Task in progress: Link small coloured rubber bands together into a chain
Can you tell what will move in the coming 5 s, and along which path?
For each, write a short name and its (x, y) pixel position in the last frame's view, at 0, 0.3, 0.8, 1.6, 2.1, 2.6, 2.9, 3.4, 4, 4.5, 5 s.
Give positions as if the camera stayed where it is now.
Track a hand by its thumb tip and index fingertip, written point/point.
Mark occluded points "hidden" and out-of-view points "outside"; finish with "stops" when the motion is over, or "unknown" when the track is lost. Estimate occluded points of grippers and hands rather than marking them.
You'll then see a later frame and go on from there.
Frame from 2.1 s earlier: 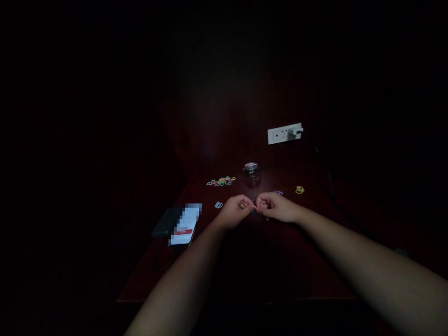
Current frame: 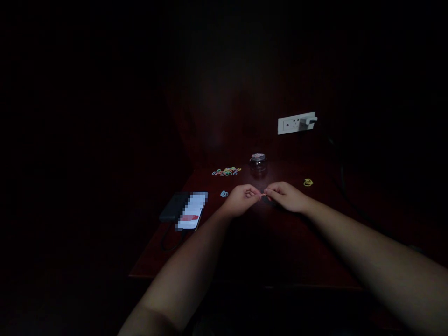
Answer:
pink rubber band chain: (263, 194) (261, 192) (260, 194) (262, 196) (264, 205) (264, 207) (263, 206) (262, 204) (263, 204) (262, 203) (261, 200)
left hand: (262, 197)/(260, 196) (260, 193)/(259, 194) (261, 192)/(259, 198) (265, 199)/(260, 198) (265, 209)/(260, 208) (265, 207)/(259, 211) (264, 206)/(260, 208) (264, 206)/(259, 205) (265, 203)/(259, 203) stops
right hand: (264, 192)/(271, 201) (262, 192)/(267, 196) (262, 195)/(263, 196) (264, 197)/(264, 197) (265, 205)/(269, 204) (264, 205)/(269, 208) (266, 203)/(266, 208) (265, 208)/(265, 210) (265, 207)/(269, 207) (263, 204)/(264, 208) (264, 205)/(263, 206)

